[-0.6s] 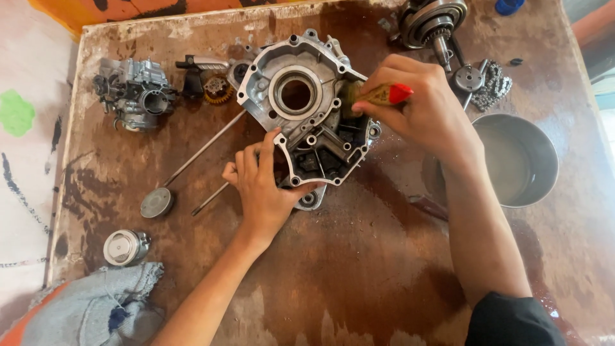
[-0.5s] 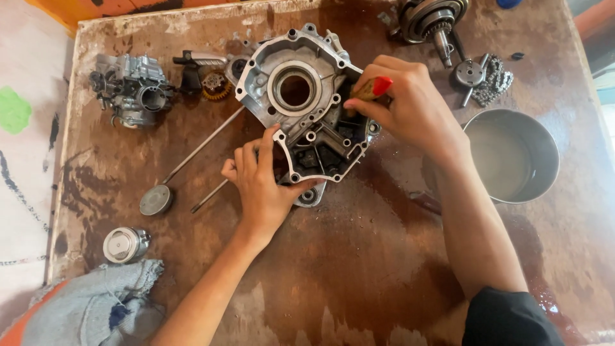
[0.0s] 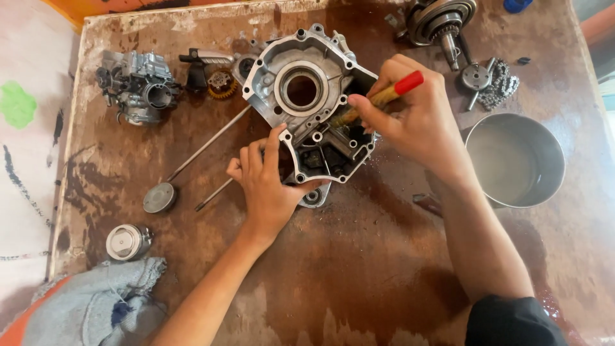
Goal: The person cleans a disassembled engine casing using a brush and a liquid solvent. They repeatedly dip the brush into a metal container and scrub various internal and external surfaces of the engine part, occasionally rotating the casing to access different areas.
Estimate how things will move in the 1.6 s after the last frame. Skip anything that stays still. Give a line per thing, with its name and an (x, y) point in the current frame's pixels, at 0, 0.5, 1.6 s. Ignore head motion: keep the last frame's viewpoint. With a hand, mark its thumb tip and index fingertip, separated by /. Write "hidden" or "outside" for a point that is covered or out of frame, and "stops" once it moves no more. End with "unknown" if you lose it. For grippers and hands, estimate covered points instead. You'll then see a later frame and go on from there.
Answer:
wooden paintbrush with red tip: (377, 100) (392, 104) (391, 98)
right hand: (358, 97)/(380, 99) (370, 107)/(400, 108) (370, 96)/(387, 96)

